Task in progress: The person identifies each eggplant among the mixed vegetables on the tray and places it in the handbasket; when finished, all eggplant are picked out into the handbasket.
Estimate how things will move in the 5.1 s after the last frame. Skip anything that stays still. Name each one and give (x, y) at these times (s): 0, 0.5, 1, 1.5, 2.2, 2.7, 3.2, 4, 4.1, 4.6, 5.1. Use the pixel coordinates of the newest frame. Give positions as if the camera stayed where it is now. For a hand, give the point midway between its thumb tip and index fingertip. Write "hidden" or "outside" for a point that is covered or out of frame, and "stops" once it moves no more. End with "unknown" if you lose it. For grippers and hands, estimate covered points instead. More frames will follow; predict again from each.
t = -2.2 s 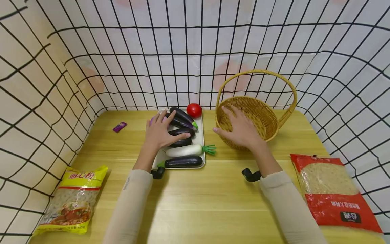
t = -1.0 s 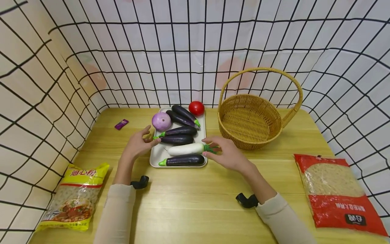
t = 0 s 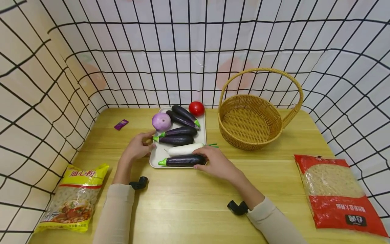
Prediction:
dark purple eggplant with green stem: (183, 160) (184, 159) (197, 148) (222, 130) (246, 115) stops
right hand: (196, 160) (197, 158) (211, 148) (235, 132) (257, 116) (258, 113) (258, 112) (246, 119) (241, 120) (210, 130) (198, 135)

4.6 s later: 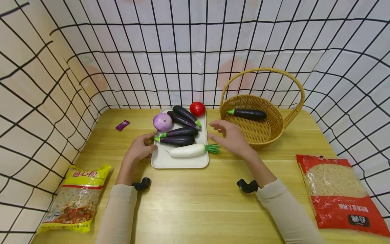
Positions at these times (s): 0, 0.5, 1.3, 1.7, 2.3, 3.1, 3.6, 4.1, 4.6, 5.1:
dark purple eggplant with green stem: (176, 140) (176, 140) (176, 141) (176, 139) (176, 140) (198, 132) (223, 125) (243, 119) stops
right hand: (211, 130) (199, 135) (190, 140) (190, 139) (190, 139) (214, 132) (241, 126) (259, 121) stops

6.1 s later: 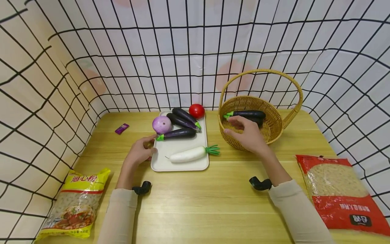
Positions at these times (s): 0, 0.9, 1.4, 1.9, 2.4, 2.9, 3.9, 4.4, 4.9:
dark purple eggplant with green stem: (178, 134) (178, 134) (178, 134) (178, 134) (178, 136) (182, 135) (215, 125) (237, 122) (247, 122)
right hand: (228, 125) (198, 132) (192, 133) (191, 132) (190, 135) (195, 133) (229, 126) (250, 124) (260, 124)

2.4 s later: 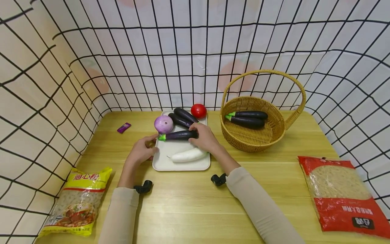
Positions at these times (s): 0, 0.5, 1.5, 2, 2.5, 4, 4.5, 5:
dark purple eggplant with green stem: (180, 136) (184, 135) (217, 125) (239, 123) (249, 123) (245, 129) stops
right hand: (192, 135) (196, 133) (231, 126) (252, 124) (262, 125) (230, 125) (206, 126) (200, 128)

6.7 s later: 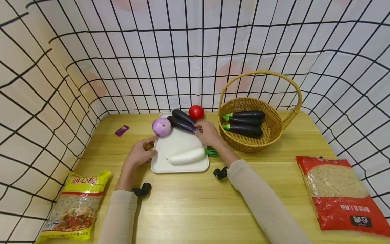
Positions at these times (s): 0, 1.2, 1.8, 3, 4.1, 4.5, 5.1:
dark purple eggplant with purple stem: (183, 125) (205, 120) (242, 125) (245, 137) stops
right hand: (197, 129) (227, 125) (263, 130) (260, 133) (213, 127) (201, 127) (196, 125)

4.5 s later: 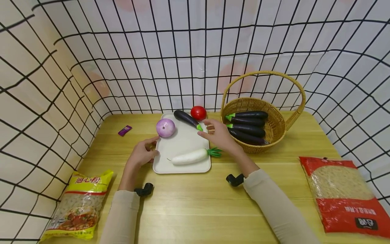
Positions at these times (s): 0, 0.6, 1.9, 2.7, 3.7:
dark purple eggplant with green stem: (188, 119) (188, 119) (185, 121) (192, 116) (240, 112)
right hand: (203, 127) (198, 126) (192, 123) (202, 118) (253, 115)

